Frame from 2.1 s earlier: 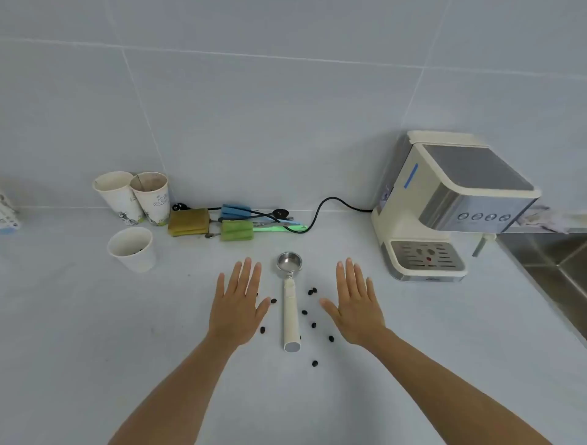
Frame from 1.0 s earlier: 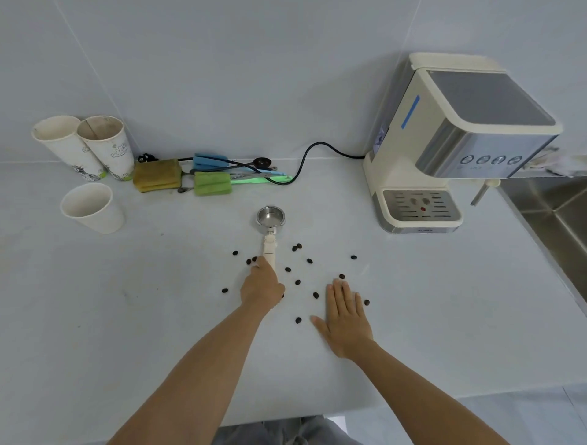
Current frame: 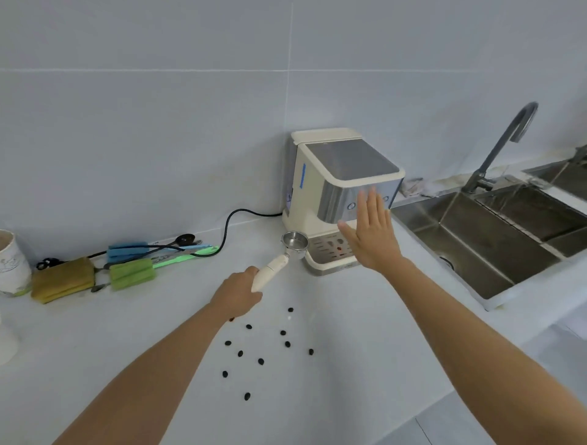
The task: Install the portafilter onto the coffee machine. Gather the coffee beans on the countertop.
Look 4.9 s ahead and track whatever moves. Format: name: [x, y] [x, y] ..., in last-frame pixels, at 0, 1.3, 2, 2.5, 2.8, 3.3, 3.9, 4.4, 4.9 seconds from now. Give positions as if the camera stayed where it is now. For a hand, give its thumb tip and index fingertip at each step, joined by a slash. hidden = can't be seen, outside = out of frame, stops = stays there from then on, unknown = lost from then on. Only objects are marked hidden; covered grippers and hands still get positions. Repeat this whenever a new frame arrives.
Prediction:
cream-handled portafilter: [277, 264] [313, 231] [334, 234] [345, 234] [352, 233] [354, 234] [358, 239] stops
left hand: [260, 290]/[257, 271] [308, 242]/[309, 228] [331, 249]/[324, 229] [356, 257]/[346, 249] [364, 255]/[357, 248] [369, 251]/[354, 248] [313, 273]/[291, 252] [195, 355]/[162, 330] [171, 393]/[130, 370]
right hand: [339, 222]/[361, 188] [374, 179]/[360, 160] [373, 178]/[358, 161] [362, 183]/[360, 158] [360, 183]/[360, 159] [361, 183]/[360, 161] [336, 200]/[335, 170] [275, 280]/[280, 243] [287, 347]/[309, 314]

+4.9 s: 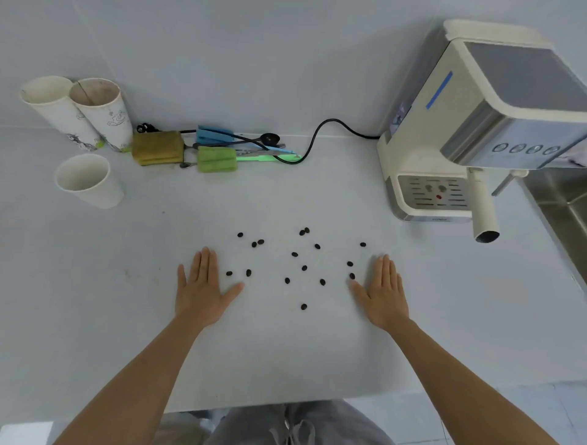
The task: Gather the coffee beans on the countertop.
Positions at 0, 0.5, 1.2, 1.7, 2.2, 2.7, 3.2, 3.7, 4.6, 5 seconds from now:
dark coffee beans: [296, 261] [293, 260] [296, 264] [293, 262] [291, 269] [292, 295] [288, 297] [287, 291] [286, 279] [277, 291]
left hand: [239, 280]/[208, 248] [285, 272]/[261, 238] [251, 249]/[233, 222] [280, 245]/[277, 218] [289, 279]/[287, 245] [290, 310]/[277, 294] [229, 288]/[244, 285] [235, 293]/[266, 295] [271, 280]/[303, 278] [284, 284]/[310, 276]
right hand: [352, 280]/[382, 256] [314, 269]/[326, 239] [341, 251]/[366, 229] [300, 244]/[311, 216] [291, 271]/[286, 242] [293, 304]/[292, 268] [276, 296]/[281, 276] [280, 265]/[293, 278] [273, 262]/[289, 281] [270, 282]/[282, 302]

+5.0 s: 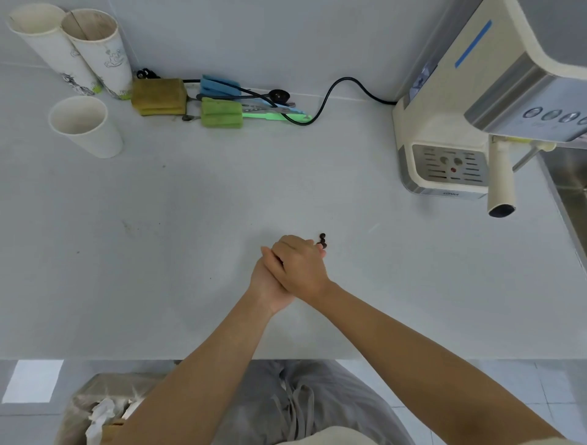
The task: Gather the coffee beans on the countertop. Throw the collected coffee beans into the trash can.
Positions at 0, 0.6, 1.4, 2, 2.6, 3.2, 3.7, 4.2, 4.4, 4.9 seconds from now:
dark coffee beans: [278, 252] [264, 268] [265, 266] [274, 264] [274, 265] [273, 265] [272, 266] [278, 255] [274, 251] [211, 262]
left hand: [286, 245]/[313, 239] [258, 248]/[283, 247] [256, 243]/[288, 246] [264, 242]/[291, 248] [286, 250]/[297, 247] [274, 248]/[296, 246] [273, 249]/[295, 248] [275, 238]/[296, 235] [272, 235]/[288, 231] [199, 248]/[214, 232]
right hand: [271, 241]/[282, 263] [306, 238]/[324, 228] [305, 218]/[318, 241] [300, 206]/[310, 238] [282, 234]/[287, 250] [318, 244]/[327, 235] [317, 246]/[321, 246] [290, 247]/[290, 246] [281, 246]/[276, 240] [221, 244]/[199, 233]

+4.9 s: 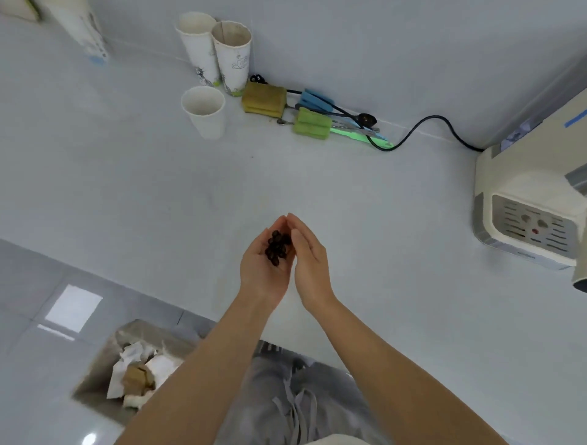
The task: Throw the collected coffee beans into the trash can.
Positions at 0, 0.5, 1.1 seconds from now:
dark coffee beans: [278, 247] [175, 406] [182, 402]
left hand: [269, 232]/[287, 221] [149, 405]/[166, 378] [164, 405]/[173, 395]
right hand: [292, 233]/[277, 218] [161, 385]/[148, 406] [174, 385]/[167, 405]

